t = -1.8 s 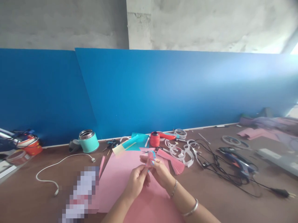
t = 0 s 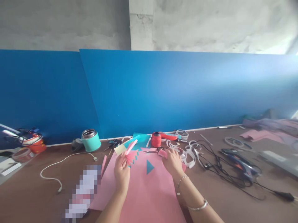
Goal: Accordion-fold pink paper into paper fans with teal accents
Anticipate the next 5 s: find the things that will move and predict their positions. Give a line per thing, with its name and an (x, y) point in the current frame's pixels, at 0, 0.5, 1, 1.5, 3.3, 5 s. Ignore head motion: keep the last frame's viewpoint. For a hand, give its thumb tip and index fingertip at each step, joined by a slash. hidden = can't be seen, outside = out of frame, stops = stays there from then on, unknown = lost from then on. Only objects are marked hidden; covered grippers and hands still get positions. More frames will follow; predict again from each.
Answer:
pleated pink sheet with teal edges: (163, 154) (162, 158) (148, 164) (145, 156) (145, 183) (143, 183)
bow-shaped pink paper fan: (129, 154) (131, 156) (128, 146) stops
left hand: (129, 158)/(127, 153) (135, 160)/(134, 154) (143, 160)/(144, 162) (131, 153)/(130, 155) (145, 192)/(146, 173) (149, 202)/(155, 184)
right hand: (165, 158)/(162, 151) (161, 153)/(157, 146) (145, 164)/(143, 158) (159, 150)/(158, 152) unknown

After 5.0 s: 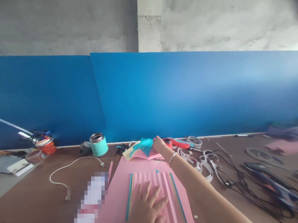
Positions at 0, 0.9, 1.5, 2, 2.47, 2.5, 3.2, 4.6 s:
pleated pink sheet with teal edges: (153, 196) (156, 196) (162, 198) (162, 198) (159, 193) stops
white marker pen: hidden (150, 155) (157, 176) (164, 174) (153, 183) (152, 183) (152, 188) (149, 185)
small white pen cap: hidden (144, 167) (144, 180) (154, 205) outside outside outside outside
left hand: (160, 219)/(167, 199) (161, 218)/(151, 181) (146, 184)/(142, 182) (149, 186)/(147, 202) outside outside outside outside
right hand: (149, 145)/(148, 141) (146, 156)/(148, 158) (157, 173)/(162, 176) (163, 159)/(167, 171) (142, 183)/(148, 189) (141, 186)/(147, 190) (142, 195)/(146, 195) (143, 185)/(145, 193)

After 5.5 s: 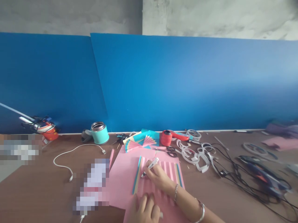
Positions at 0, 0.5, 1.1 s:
white marker pen: (150, 167) (152, 161) (153, 159)
right hand: (145, 167)/(147, 174) (147, 159)/(148, 165) (148, 157)/(148, 164)

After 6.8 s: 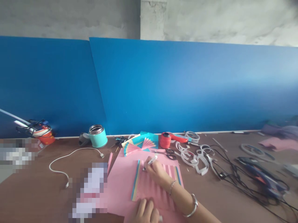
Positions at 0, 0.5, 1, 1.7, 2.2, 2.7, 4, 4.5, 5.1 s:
pleated pink sheet with teal edges: hidden hidden (156, 183) (156, 183) (156, 183) (156, 183) (156, 182) (144, 176) (141, 175)
white marker pen: (150, 163) (152, 158) (151, 163) (149, 165) (147, 170) (145, 174) (141, 183) (169, 155) (170, 172)
small white pen cap: hidden hidden (160, 218) (160, 218) (160, 219) (160, 219) (160, 218) (149, 205) (170, 213)
right hand: (146, 163)/(147, 168) (148, 157)/(150, 162) (147, 163)/(149, 168) (145, 166)/(146, 170) (145, 173)/(147, 178) (144, 180)/(145, 183) (141, 190)/(140, 196) (162, 153)/(161, 159) (162, 173)/(166, 178)

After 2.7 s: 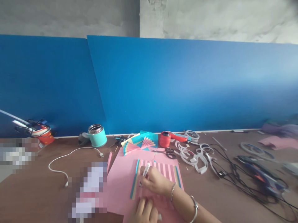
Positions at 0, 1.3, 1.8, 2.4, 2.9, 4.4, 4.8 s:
pleated pink sheet with teal edges: (156, 182) (156, 181) (143, 175) (141, 174) stops
white marker pen: (145, 173) (141, 182) (168, 154) (170, 170) (167, 177) (167, 170) (167, 167)
small white pen cap: (160, 217) (160, 217) (148, 204) (169, 211) (172, 213) stops
left hand: (156, 211)/(153, 207) (157, 216)/(154, 207) (141, 202)/(143, 198) (166, 207)/(164, 201) (167, 209)/(165, 203) (165, 207)/(165, 206) (167, 207)/(165, 206)
right hand: (143, 179)/(144, 182) (140, 189)/(140, 194) (162, 152)/(160, 159) (162, 172)/(166, 177) (164, 183)/(166, 184) (162, 175)/(165, 177) (162, 169)/(164, 173)

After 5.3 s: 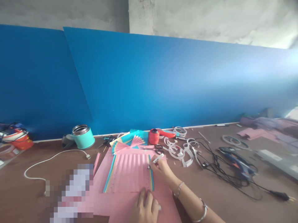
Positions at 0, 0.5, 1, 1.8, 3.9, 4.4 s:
white marker pen: (156, 160) (156, 160) (158, 158) (157, 157) (152, 151) (155, 148)
right hand: (150, 163)/(152, 166) (149, 161)/(152, 165) (152, 159)/(153, 163) (150, 157)/(151, 161) (148, 152)/(151, 156) (151, 149)/(152, 154)

